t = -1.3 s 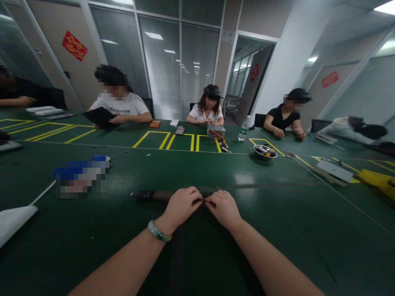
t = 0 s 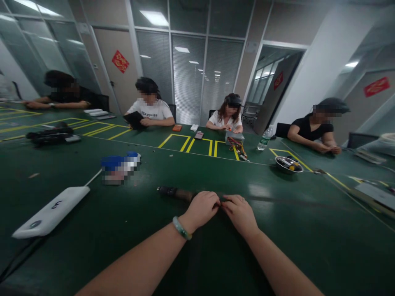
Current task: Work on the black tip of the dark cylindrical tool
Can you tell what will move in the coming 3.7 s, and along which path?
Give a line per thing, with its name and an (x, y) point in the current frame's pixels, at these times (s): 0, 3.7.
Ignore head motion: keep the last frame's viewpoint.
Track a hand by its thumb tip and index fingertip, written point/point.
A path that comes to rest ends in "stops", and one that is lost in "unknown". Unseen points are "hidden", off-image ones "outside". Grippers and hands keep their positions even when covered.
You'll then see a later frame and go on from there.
dark cylindrical corded tool: (190, 197) (358, 225)
right hand: (225, 205)/(222, 205) (200, 209)/(197, 195)

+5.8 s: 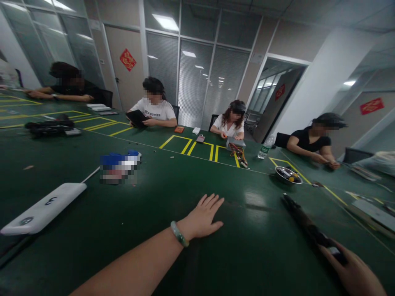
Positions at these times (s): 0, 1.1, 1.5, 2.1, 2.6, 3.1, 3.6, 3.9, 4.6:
dark cylindrical corded tool: (310, 229) (194, 208) (196, 210) (201, 208) (201, 209) (199, 208) (200, 207) stops
left hand: (224, 226)/(225, 199) (218, 218)/(222, 208) (219, 213)/(220, 211) (219, 213)/(221, 212) (219, 214)/(221, 212) (218, 213)/(220, 212) (218, 213)/(220, 211) (231, 223)/(233, 222) (233, 229)/(234, 230)
right hand: (326, 250)/(326, 241) (246, 238)/(249, 228) (246, 208)/(244, 209) (234, 214)/(230, 209) (226, 215)/(225, 215) (228, 216)/(226, 215) (231, 229)/(230, 212) (236, 233)/(232, 214) (232, 233)/(230, 214)

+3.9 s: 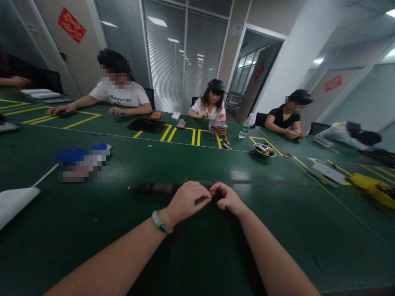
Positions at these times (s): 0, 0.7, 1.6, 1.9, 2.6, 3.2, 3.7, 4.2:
left hand: (209, 199)/(212, 198) (212, 204)/(213, 205) (199, 193)/(201, 186) (198, 192)/(201, 189) stops
right hand: (215, 206)/(212, 191) (212, 208)/(210, 192) (214, 203)/(212, 192) (214, 196)/(213, 196) (210, 192)/(208, 192) (208, 195)/(207, 194) (207, 195)/(206, 195) (206, 191)/(204, 190)

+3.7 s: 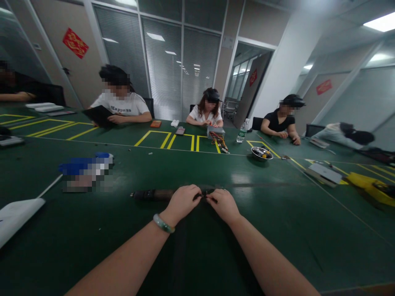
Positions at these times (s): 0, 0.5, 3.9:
dark cylindrical corded tool: (168, 195) (167, 194) (300, 192)
left hand: (201, 197)/(201, 196) (199, 198)/(200, 196) (199, 209)/(205, 191)
right hand: (208, 199)/(207, 199) (206, 195)/(205, 194) (180, 225)/(173, 198)

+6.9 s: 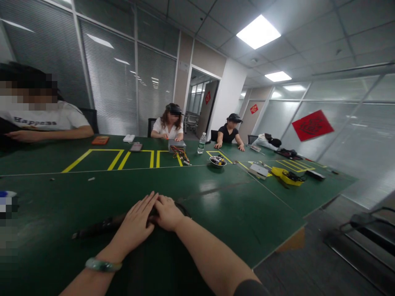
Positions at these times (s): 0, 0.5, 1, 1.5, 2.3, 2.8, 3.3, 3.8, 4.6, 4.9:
dark cylindrical corded tool: (118, 223) (120, 221) (123, 223) (128, 221) (125, 219) (126, 213) stops
left hand: (151, 220)/(158, 196) (154, 216)/(160, 203) (150, 225)/(158, 212) (165, 219)/(166, 216) stops
right hand: (149, 219)/(149, 199) (176, 230)/(179, 215) (181, 219)/(186, 211) (189, 214)/(187, 216) (182, 218)/(179, 215) (175, 215)/(172, 217) stops

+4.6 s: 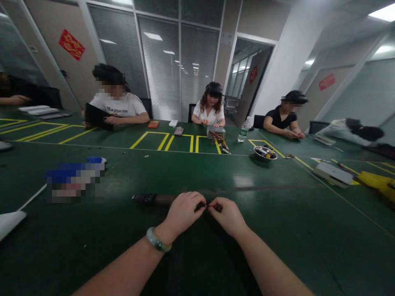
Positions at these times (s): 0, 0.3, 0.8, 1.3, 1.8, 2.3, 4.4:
dark cylindrical corded tool: (170, 200) (169, 201) (169, 201) (169, 201) (169, 201) (168, 202) (334, 224)
left hand: (204, 208)/(205, 205) (205, 208)/(205, 205) (205, 209)/(204, 206) (205, 209)/(205, 206) (202, 209)/(204, 208) (202, 209)/(203, 208) (205, 217)/(204, 195)
right hand: (212, 209)/(209, 209) (212, 208)/(210, 209) (212, 208)/(211, 209) (211, 209)/(210, 209) (211, 208)/(211, 211) (211, 206)/(208, 205) (294, 214)/(310, 209)

